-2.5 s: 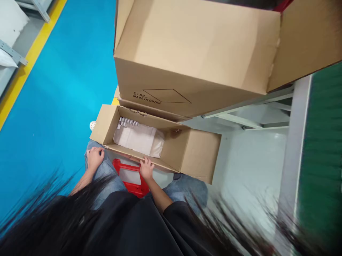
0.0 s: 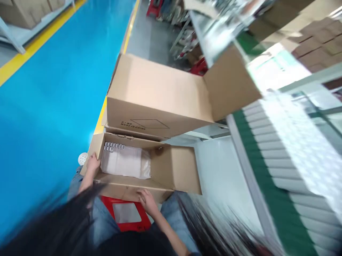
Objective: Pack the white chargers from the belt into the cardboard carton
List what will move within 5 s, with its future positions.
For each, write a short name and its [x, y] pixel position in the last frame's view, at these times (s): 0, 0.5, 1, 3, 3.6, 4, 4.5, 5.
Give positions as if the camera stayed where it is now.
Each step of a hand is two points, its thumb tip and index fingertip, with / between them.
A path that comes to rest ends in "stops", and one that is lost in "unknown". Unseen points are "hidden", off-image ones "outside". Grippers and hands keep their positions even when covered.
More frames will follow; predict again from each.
left hand: [98, 160]/[94, 153] [96, 227]/[99, 217] [98, 229]/[100, 220] [101, 224]/[101, 216] unknown

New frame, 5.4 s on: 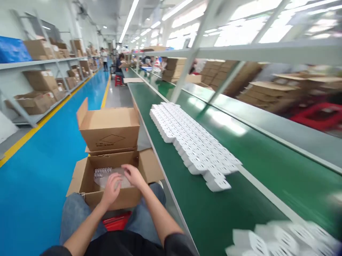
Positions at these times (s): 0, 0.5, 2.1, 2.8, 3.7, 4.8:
bunch of white chargers: hidden [171, 136] [158, 131] [113, 183] [120, 183] [107, 172]
left hand: [118, 182]/[121, 181] [172, 146]/[174, 138] [161, 133]/[159, 126] [110, 178]/[117, 180] [108, 178]/[108, 175] [103, 182]/[103, 183]

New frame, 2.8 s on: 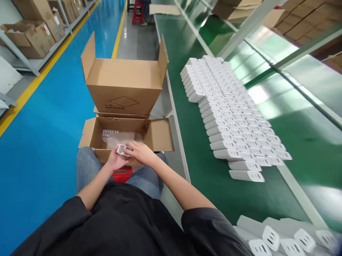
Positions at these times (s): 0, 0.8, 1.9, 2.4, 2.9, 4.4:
bunch of white chargers: [123, 150] [126, 146] [115, 135] [116, 136] [116, 136] hidden
left hand: [120, 145]/[127, 147] [115, 140]/[116, 138] [111, 143]/[111, 143] [111, 147]/[110, 148] [114, 146]/[114, 146] [112, 143]/[113, 145]
right hand: [129, 154]/[123, 151] [129, 147]/[127, 145] [115, 135]/[114, 136] [117, 141]/[117, 139] [117, 139]/[116, 137] [219, 148]/[249, 141]

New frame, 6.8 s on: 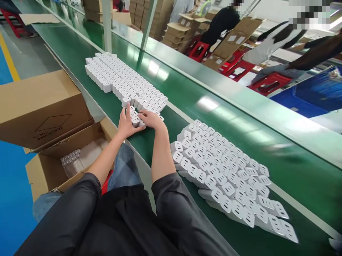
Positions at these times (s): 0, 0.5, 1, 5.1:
bunch of white chargers: [135, 117] [135, 118] hidden [66, 162]
right hand: [139, 115]/[138, 112] [137, 116]/[134, 117] [116, 124]/[112, 124] [92, 164]/[91, 165]

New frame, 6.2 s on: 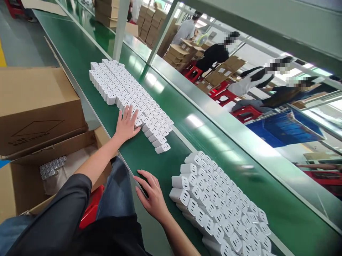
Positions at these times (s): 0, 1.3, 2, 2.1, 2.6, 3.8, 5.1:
bunch of white chargers: [135, 118] [148, 154] [152, 155] [145, 157] [58, 177] [61, 168] [59, 167]
left hand: [139, 126]/[137, 112] [153, 171]/[148, 137] [148, 168]/[154, 141] [146, 164]/[144, 135] [50, 179]/[73, 158] [58, 185]/[62, 181] [62, 169]/[63, 170]
right hand: [138, 186]/[133, 177] [158, 152]/[154, 141] [162, 155]/[153, 141] [164, 161]/[157, 143] [67, 185]/[76, 161] [63, 170]/[70, 164] [112, 168]/[103, 161]

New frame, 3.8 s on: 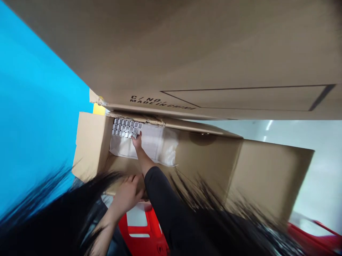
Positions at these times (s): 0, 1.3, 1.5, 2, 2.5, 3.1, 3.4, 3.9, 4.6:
left hand: [140, 189]/[141, 175] [173, 199]/[165, 186] unknown

